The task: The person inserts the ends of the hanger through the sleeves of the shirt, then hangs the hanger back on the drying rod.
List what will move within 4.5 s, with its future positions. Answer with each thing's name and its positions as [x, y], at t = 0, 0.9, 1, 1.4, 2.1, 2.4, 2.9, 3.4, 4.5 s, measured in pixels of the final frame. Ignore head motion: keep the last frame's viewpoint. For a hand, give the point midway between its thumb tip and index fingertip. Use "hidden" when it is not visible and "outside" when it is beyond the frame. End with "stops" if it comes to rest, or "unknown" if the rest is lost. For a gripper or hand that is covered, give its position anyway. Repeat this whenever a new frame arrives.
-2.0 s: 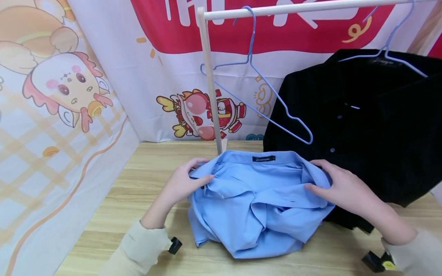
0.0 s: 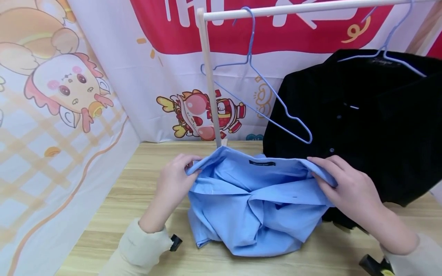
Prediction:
left hand: [197, 164] [202, 170] [205, 173] [199, 165] [203, 163] [212, 168] [212, 185] [208, 169] [206, 167]
right hand: [306, 166] [312, 170] [310, 169] [317, 168] [316, 169] [312, 172] [308, 181] [308, 173] [314, 144]

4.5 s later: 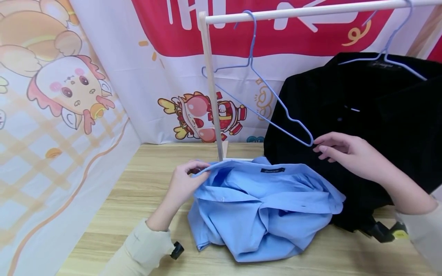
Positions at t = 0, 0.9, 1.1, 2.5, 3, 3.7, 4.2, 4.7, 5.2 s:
blue wire hanger: [253, 81] [253, 81] [252, 81] [251, 80] [255, 76] [265, 77] [288, 85] [312, 103] [321, 121]
right hand: [315, 146] [296, 117] [290, 117] [283, 112] [290, 109] [304, 114] [325, 124] [351, 142] [369, 158]

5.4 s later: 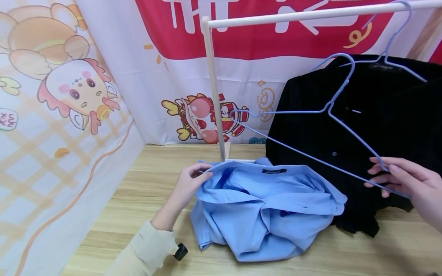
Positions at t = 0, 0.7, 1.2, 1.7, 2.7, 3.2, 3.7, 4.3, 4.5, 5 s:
light blue collared shirt: [264, 209] [263, 208] [263, 208] [261, 207] [260, 206] [260, 206] [260, 206] [255, 207] [253, 205] [247, 207]
blue wire hanger: [323, 127] [323, 142] [317, 152] [313, 159] [293, 169] [284, 168] [267, 173] [251, 173] [249, 169] [240, 169]
left hand: [210, 170] [209, 168] [207, 167] [204, 164] [200, 161] [202, 163] [207, 165] [217, 172] [223, 175] [231, 180]
right hand: [375, 163] [385, 173] [384, 178] [384, 181] [364, 187] [358, 187] [337, 189] [315, 189] [309, 190] [295, 195]

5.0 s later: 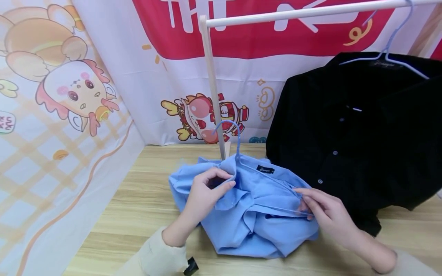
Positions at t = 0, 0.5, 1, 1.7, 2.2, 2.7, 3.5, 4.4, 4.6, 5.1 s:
light blue collared shirt: [247, 208] [245, 209] [248, 209] [247, 209] [247, 207] [247, 207] [246, 207] [251, 206] [251, 204] [255, 196]
blue wire hanger: [240, 169] [237, 170] [237, 170] [235, 170] [233, 162] [234, 161] [232, 162] [235, 162] [234, 157] [234, 151]
left hand: [230, 180] [223, 177] [204, 167] [198, 176] [194, 172] [194, 171] [191, 173] [190, 172] [190, 169] [189, 163]
right hand: [296, 195] [289, 195] [291, 195] [294, 193] [306, 181] [313, 180] [307, 199] [326, 183] [329, 179] [351, 165]

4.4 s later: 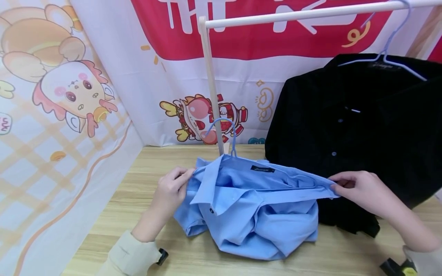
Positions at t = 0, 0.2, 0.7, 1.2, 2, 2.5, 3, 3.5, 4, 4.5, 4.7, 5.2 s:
light blue collared shirt: [250, 207] [251, 205] [254, 197] [250, 193] [257, 196] [261, 192] [257, 193] [257, 196] [255, 196] [256, 199] stops
blue wire hanger: [234, 163] [234, 158] [233, 152] [229, 139] [239, 151] [244, 154] [243, 158] [237, 155] [236, 157] [245, 161] [246, 161] [253, 158]
left hand: [189, 173] [189, 171] [188, 164] [186, 163] [200, 170] [204, 171] [200, 168] [197, 168] [196, 170] [201, 172] [202, 172] [196, 173]
right hand: [325, 184] [328, 180] [350, 166] [325, 190] [279, 202] [272, 172] [264, 184] [278, 182] [307, 157] [302, 163] [303, 163] [312, 165]

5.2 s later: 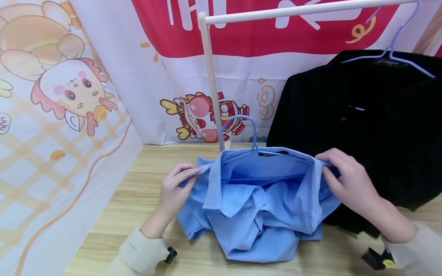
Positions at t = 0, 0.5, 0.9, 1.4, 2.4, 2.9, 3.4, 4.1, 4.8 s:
light blue collared shirt: [258, 201] [261, 199] [267, 194] [273, 187] [291, 167] [303, 155] [309, 140] [303, 139] [294, 148]
blue wire hanger: [255, 157] [264, 152] [271, 144] [276, 132] [305, 105] [325, 85] [332, 68] [318, 59] [302, 74]
left hand: [197, 172] [196, 166] [201, 161] [203, 155] [208, 140] [224, 143] [229, 136] [228, 133] [229, 141]
right hand: [315, 164] [325, 161] [336, 152] [351, 136] [384, 114] [407, 99] [413, 83] [396, 68] [361, 89]

